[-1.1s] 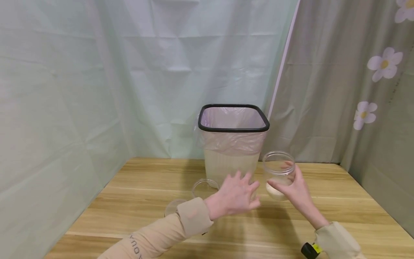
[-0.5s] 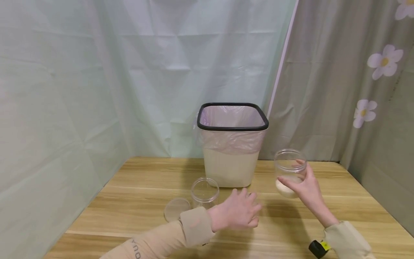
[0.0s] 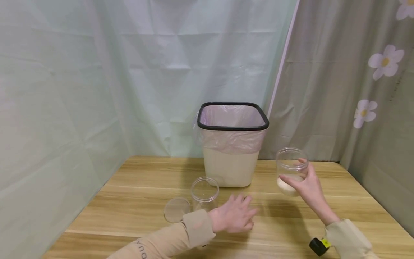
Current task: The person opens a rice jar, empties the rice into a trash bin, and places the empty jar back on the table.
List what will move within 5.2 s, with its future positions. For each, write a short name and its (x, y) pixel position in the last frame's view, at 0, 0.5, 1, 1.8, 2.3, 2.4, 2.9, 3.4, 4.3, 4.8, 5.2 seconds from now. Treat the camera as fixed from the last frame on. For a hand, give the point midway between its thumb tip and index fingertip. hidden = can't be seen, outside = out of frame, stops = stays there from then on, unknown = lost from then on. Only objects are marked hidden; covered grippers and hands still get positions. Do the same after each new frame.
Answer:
clear plastic jar with rice: (292, 171) (292, 165) (292, 160) (292, 158) (291, 158) (291, 157) (290, 153) (290, 149) (291, 141) (291, 137) (292, 134)
clear round plastic lid: (241, 215) hidden hidden hidden hidden hidden (231, 216) stops
left hand: (247, 218) (241, 220) (241, 219) (244, 221) (251, 216) (253, 213) (253, 196) (240, 177) (213, 158) (204, 151) (198, 139)
right hand: (285, 169) (286, 162) (286, 157) (285, 154) (284, 154) (284, 154) (283, 150) (284, 146) (284, 138) (284, 134) (285, 130)

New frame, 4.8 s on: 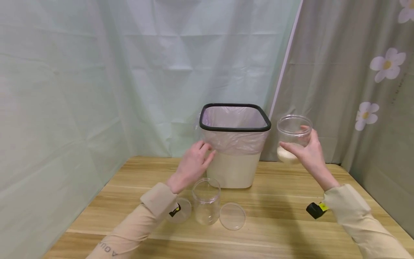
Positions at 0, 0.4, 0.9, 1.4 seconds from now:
clear plastic jar with rice: (293, 139) (294, 135) (293, 134) (293, 129)
left hand: (206, 152) (200, 140) (196, 119) (197, 112)
right hand: (286, 136) (287, 132) (286, 130) (286, 124)

